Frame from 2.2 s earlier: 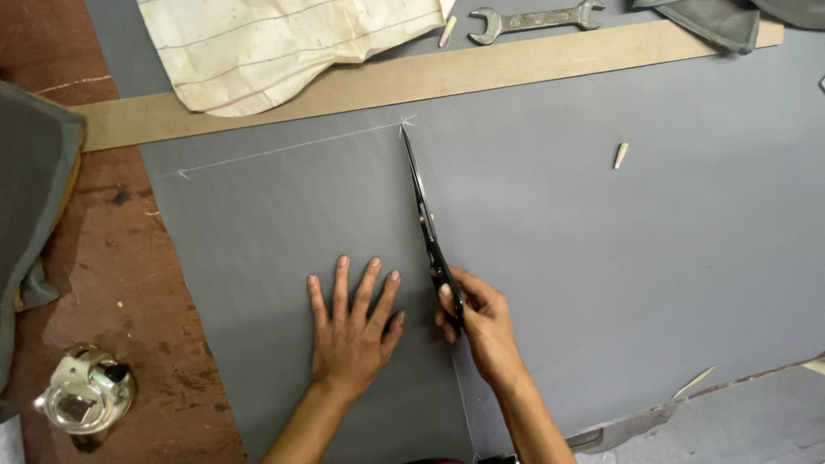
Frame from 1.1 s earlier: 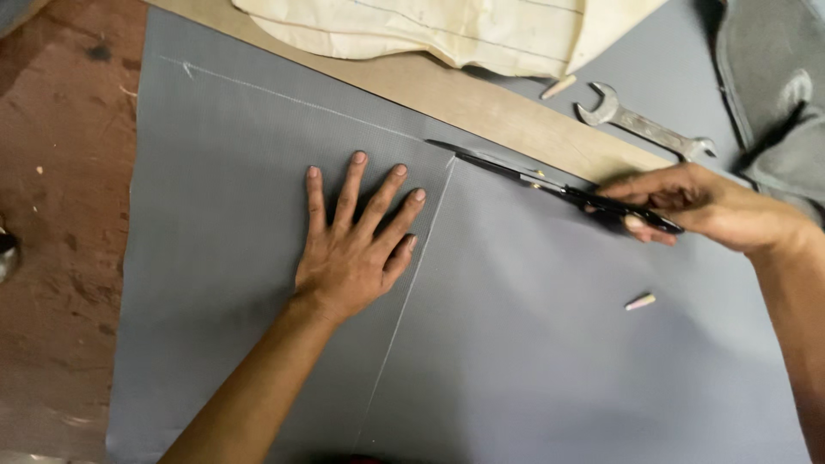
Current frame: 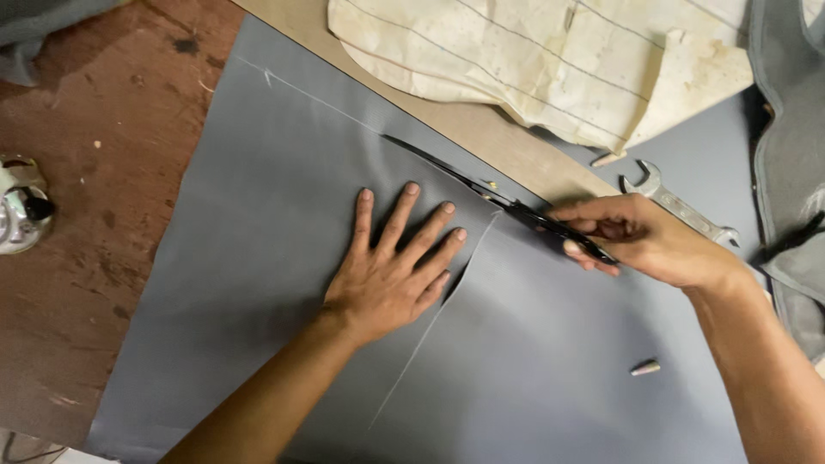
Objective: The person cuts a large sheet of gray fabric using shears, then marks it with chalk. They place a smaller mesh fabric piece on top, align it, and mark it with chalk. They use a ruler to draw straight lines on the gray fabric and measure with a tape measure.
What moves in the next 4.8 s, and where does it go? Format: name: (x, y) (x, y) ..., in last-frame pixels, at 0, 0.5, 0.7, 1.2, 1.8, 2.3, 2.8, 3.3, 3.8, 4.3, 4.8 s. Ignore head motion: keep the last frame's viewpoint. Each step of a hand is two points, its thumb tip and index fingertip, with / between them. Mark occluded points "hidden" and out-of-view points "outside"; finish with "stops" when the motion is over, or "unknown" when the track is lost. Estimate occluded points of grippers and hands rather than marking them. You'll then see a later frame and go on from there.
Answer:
black-handled shears: (500, 201) (433, 169) (400, 150) (280, 80) (543, 391) outside outside stops
small chalk piece: (646, 367) (646, 367) (646, 367) (646, 367) (646, 367) (646, 367) (652, 345) (384, 423) (258, 418) (245, 407) (243, 399)
rectangular cut piece of gray fabric: (290, 290) (290, 290) (290, 290) (290, 290) (270, 329) (238, 443) outside outside outside outside outside
left hand: (443, 284)/(461, 234) (439, 277)/(457, 228) (434, 276)/(453, 226) (427, 274)/(445, 225) (422, 270)/(430, 225) (330, 429)/(323, 378) (290, 435)/(277, 388) (240, 432)/(232, 374) (183, 430)/(209, 386) (174, 422)/(200, 382) (194, 418)/(216, 375)
right hand: (595, 251)/(549, 223) (544, 224)/(495, 195) (509, 210)/(466, 180) (386, 148)/(352, 125) (527, 425)/(534, 391) outside (641, 355)/(667, 360) (388, 457)/(396, 451) (238, 451)/(244, 433) (225, 436)/(234, 422) (224, 430)/(240, 408)

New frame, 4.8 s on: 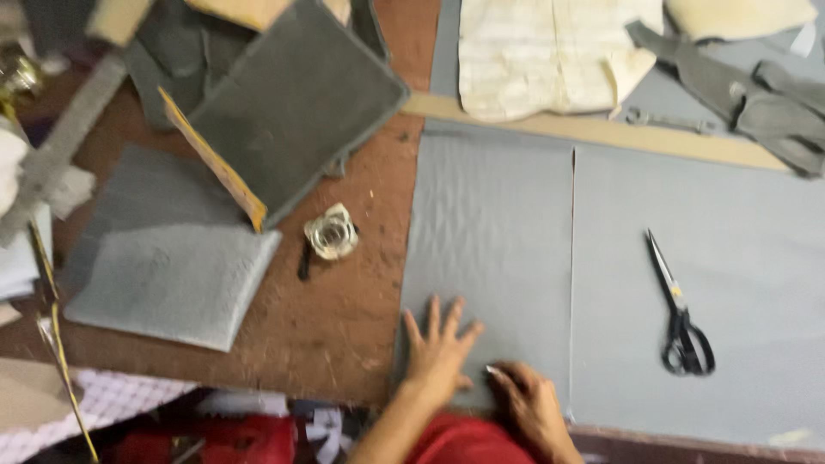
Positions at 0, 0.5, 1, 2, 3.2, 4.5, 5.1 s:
small chalk piece: (492, 370) (494, 372) (500, 362) (484, 374) (521, 361) (505, 367) (516, 380)
left hand: (467, 388)/(480, 322) (468, 390)/(494, 325) (468, 390)/(493, 324) (464, 376)/(496, 309) (471, 375)/(497, 310) (473, 390)/(512, 325) (477, 385)/(512, 326)
right hand: (498, 373)/(497, 366) (501, 374)/(500, 365) (507, 369)/(505, 367) (489, 378)/(488, 374) (534, 367)/(532, 367) (515, 369)/(515, 362) (526, 380)/(526, 376)

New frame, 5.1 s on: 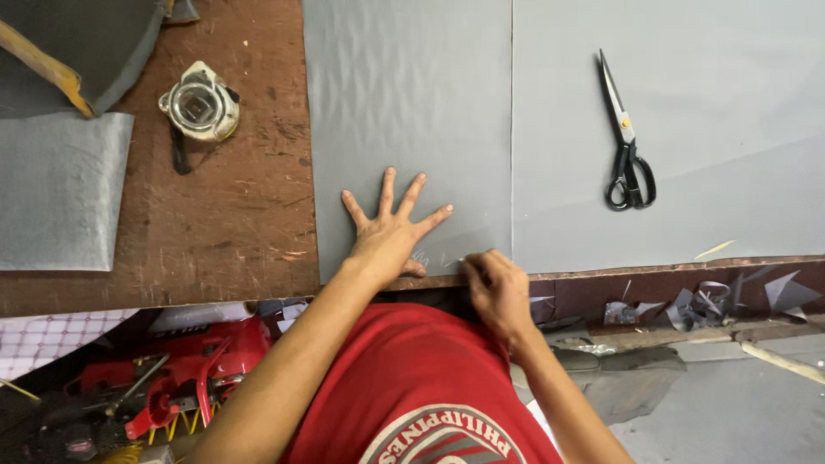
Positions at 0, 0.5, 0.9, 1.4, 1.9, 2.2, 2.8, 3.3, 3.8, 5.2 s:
small chalk piece: (462, 262) (482, 258) (468, 252) (466, 250) (538, 245) (597, 266) (527, 264) (518, 275) (515, 275) (398, 288)
left hand: (418, 278)/(449, 210) (420, 281)/(454, 214) (435, 275)/(456, 214) (436, 275)/(459, 215) (435, 271)/(451, 208) (383, 214)/(383, 166) (424, 242)/(427, 207) (489, 289)/(529, 239) (484, 284)/(530, 235) (323, 305)/(324, 232)
right hand: (467, 264)/(468, 259) (487, 262)/(487, 259) (471, 257)/(470, 247) (476, 266)/(475, 260) (544, 252)/(544, 248) (602, 269)/(597, 266) (534, 273)/(523, 265) (523, 276)/(526, 270) (524, 279)/(527, 276) (410, 288)/(405, 285)

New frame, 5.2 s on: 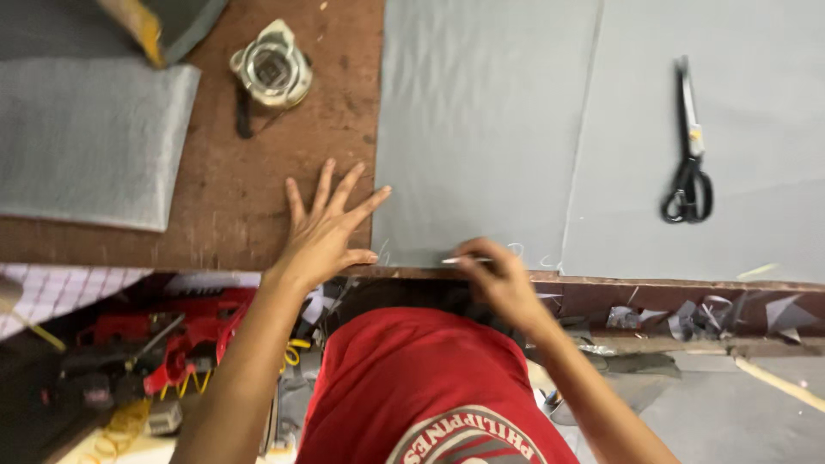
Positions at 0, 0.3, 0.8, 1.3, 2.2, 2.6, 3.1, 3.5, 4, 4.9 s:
dark stitched mesh fabric panel: (174, 23) (174, 23) outside (318, 42) (509, 178) (516, 167) (527, 151) (526, 144) (520, 135) (519, 140)
left hand: (375, 266)/(386, 194) (367, 189)/(365, 143) outside (360, 200)/(263, 157) (506, 317)/(488, 296) (513, 311)/(468, 281) (492, 296)/(480, 267) (450, 266)/(440, 229) (436, 264)/(442, 221) (438, 269)/(436, 206)
right hand: (464, 262)/(458, 259) (596, 275)/(585, 283) (576, 298)/(565, 274) (639, 234)/(603, 221) (586, 169)/(597, 166) (596, 149)/(609, 147) (575, 291)/(586, 227) (588, 281)/(605, 222) (577, 271)/(600, 263) (598, 272)/(606, 278)

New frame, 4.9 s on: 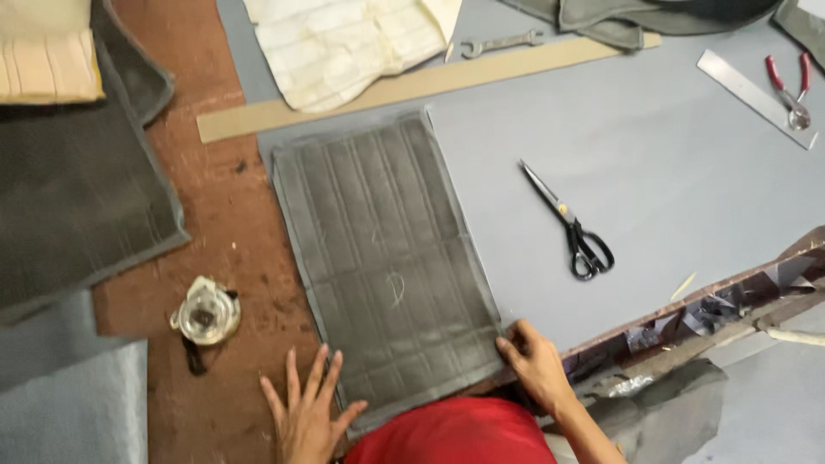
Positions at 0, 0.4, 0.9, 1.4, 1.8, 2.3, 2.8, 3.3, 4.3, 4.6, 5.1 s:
dark stitched mesh fabric panel: (384, 264) (391, 269) (381, 272) (380, 263) (379, 263) (376, 278) (376, 282) (372, 286) (374, 297) (376, 296) (382, 288)
left hand: (365, 406)/(336, 353) (373, 408)/(344, 358) (288, 211)/(269, 186) (288, 194)/(283, 167) (287, 191)/(280, 176) (279, 194)/(275, 192) (275, 200)/(272, 198) (275, 210)/(271, 206) (296, 255)/(282, 210) (363, 234)/(348, 197) (402, 233)/(393, 199)
right hand: (500, 340)/(512, 340) (429, 187)/(439, 140) (412, 191)/(428, 136) (408, 192)/(412, 146) (406, 191)/(410, 146) (413, 189)/(407, 157) (414, 197)/(409, 156) (412, 197)/(408, 157) (433, 234)/(413, 170) (429, 233)/(409, 170) (426, 229)/(415, 163)

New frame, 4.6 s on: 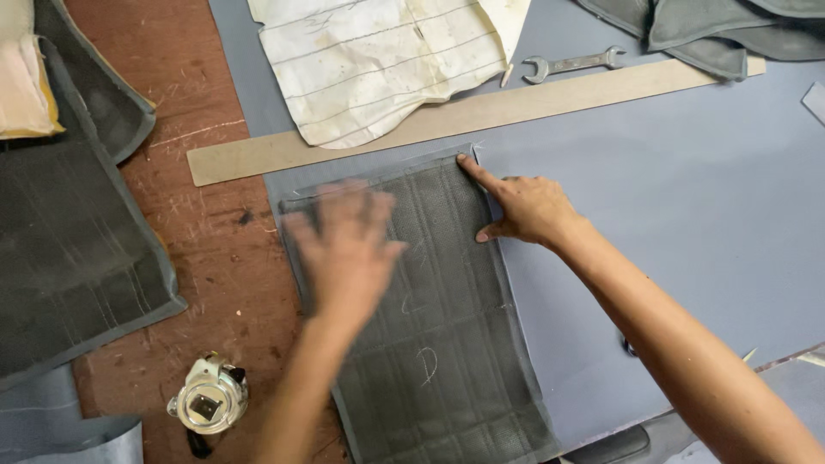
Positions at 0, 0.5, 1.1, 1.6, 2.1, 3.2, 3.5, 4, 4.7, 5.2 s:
dark stitched mesh fabric panel: (412, 316) (421, 300) stops
left hand: (400, 245)/(381, 194) (449, 245)/(437, 194) (447, 247)/(433, 198) (369, 243)/(328, 209) (380, 236)/(338, 201) (376, 228)/(357, 190) (478, 189)/(472, 153) (493, 179)/(483, 134) (495, 169)/(491, 122) (464, 163)/(460, 126)
right hand: (482, 246)/(463, 155) (479, 244)/(475, 154) (479, 277)/(482, 224) (488, 279)/(488, 226) (493, 271)/(493, 221) (508, 299)/(496, 211) (513, 289)/(499, 204) (515, 286)/(504, 210) (546, 418)/(567, 391) (555, 422)/(575, 395)

